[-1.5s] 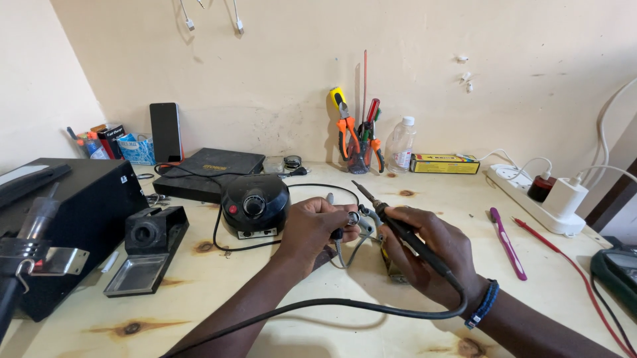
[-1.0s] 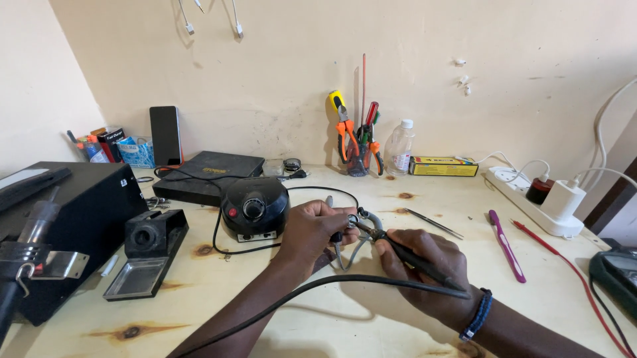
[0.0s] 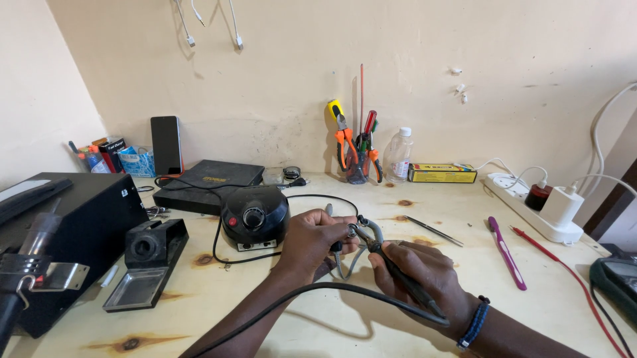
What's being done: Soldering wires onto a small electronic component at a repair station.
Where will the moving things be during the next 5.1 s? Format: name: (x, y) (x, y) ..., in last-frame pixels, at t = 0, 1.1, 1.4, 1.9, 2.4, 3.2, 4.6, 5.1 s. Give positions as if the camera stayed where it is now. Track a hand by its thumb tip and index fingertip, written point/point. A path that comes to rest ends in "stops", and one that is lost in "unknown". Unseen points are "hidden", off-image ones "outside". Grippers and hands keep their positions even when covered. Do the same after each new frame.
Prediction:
black soldering iron: (400, 274) (397, 275) (397, 275) (397, 278) (402, 264) (401, 262) (82, 310) (102, 290)
right hand: (374, 261)/(383, 253) (372, 263)/(380, 254) (372, 264)/(379, 255) (372, 265)/(379, 255) (383, 257)/(391, 245) (382, 256)/(390, 240) (102, 305)/(85, 298) (130, 284)/(109, 273)

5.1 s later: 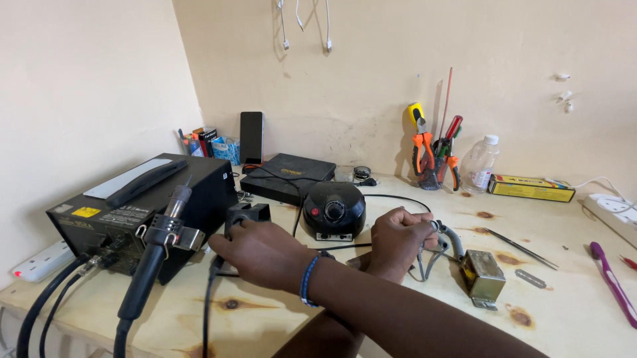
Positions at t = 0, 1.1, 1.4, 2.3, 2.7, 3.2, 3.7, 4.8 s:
black soldering iron: (221, 257) (238, 244) stops
silver rotary drill handpiece: (432, 226) (427, 217) (430, 218) (437, 224) (433, 224) (431, 227) (432, 221) (434, 205)
black end cap with grey cable: hidden (420, 236) (422, 237) (439, 241) (441, 241) (440, 243) (448, 234) (456, 228)
left hand: (427, 229)/(425, 231) (426, 221)/(418, 229) (429, 219)/(422, 225) (422, 217)/(436, 217) (431, 244)/(440, 217) (432, 243)/(442, 226) (430, 226)/(441, 210) (436, 207)/(441, 198)
right hand: (234, 255)/(219, 244) (466, 243)/(465, 239) (432, 271)/(447, 264) (438, 252)/(448, 247) (441, 252)/(447, 240) (442, 255)/(447, 246) (449, 250)/(457, 236) (457, 239)/(460, 228)

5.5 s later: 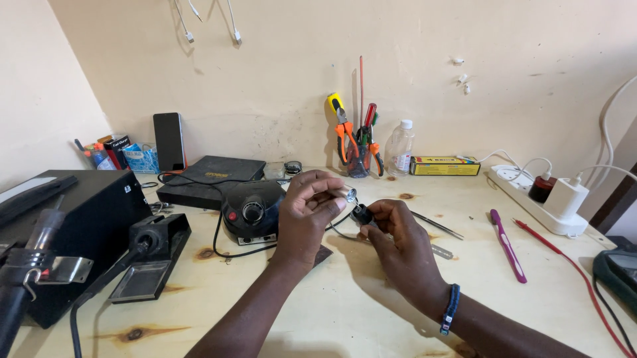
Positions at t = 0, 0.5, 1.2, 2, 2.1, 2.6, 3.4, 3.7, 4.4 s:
silver rotary drill handpiece: (338, 191) (349, 194) (328, 181) (331, 184) (332, 184) (333, 185) (332, 184) (341, 189) (342, 194)
black end cap with grey cable: (362, 214) (370, 214) (342, 194) (346, 198) (347, 198) (349, 199) (348, 196) (357, 200) (368, 205)
left hand: (343, 202)/(342, 186) (362, 216)/(362, 186) (347, 202)/(328, 170) (350, 207)/(332, 174) (350, 207)/(332, 175) (351, 209)/(334, 175) (351, 205)/(333, 175) (358, 210)/(344, 180) (355, 204)/(350, 186)
right hand: (366, 227)/(370, 214) (371, 227)/(379, 214) (358, 232)/(356, 229) (363, 233)/(363, 235) (363, 233)/(363, 235) (362, 235)/(363, 237) (360, 232)/(359, 211) (361, 223)/(358, 200) (373, 217)/(369, 198)

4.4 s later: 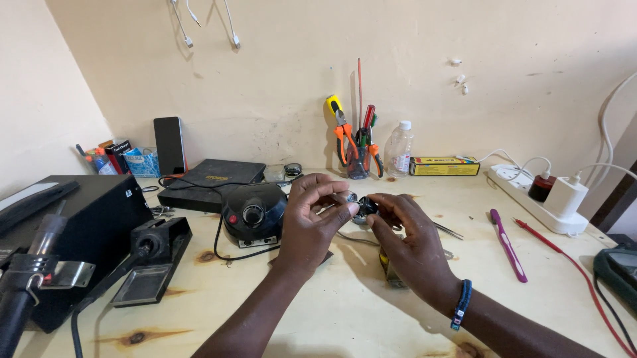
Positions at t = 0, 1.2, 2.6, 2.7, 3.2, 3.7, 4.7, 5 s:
silver rotary drill handpiece: (340, 196) (340, 197) (341, 206) (341, 206) (341, 209) (344, 204) stops
left hand: (354, 206)/(349, 188) (355, 211)/(351, 191) (348, 212)/(356, 197) stops
right hand: (372, 218)/(368, 199) (372, 223)/(369, 200) (368, 229)/(369, 212) stops

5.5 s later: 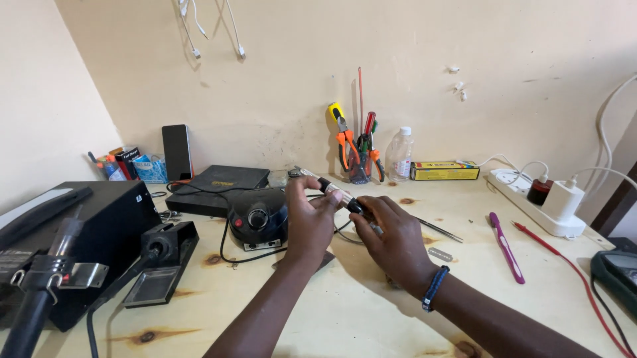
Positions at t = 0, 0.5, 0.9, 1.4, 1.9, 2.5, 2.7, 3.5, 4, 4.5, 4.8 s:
left hand: (338, 194)/(321, 186) (337, 191)/(326, 177) (337, 194)/(327, 179) (339, 196)/(327, 181) (340, 198)/(325, 182) (342, 198)/(327, 183) (341, 200)/(327, 183) (344, 197)/(331, 180) stops

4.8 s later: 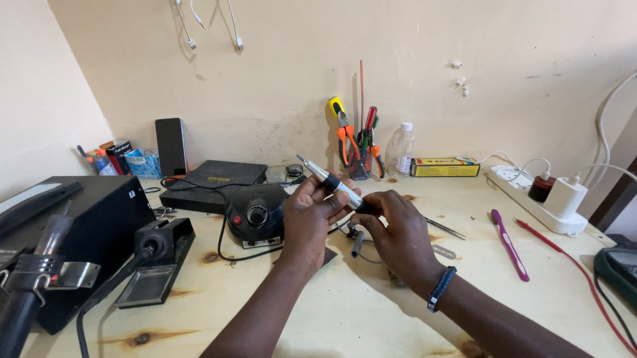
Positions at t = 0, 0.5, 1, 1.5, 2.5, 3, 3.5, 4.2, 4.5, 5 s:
black end cap with grey cable: (365, 208) (365, 209) (359, 209) (358, 208) (350, 212) (353, 213) stops
right hand: (358, 213)/(364, 199) (354, 216)/(364, 203) (349, 218)/(354, 205) (350, 214)/(356, 203) (338, 223)/(349, 206) (345, 220)/(352, 208) (346, 225)/(359, 212) (347, 226)/(360, 211) (349, 224)/(360, 214) (343, 226)/(354, 210)

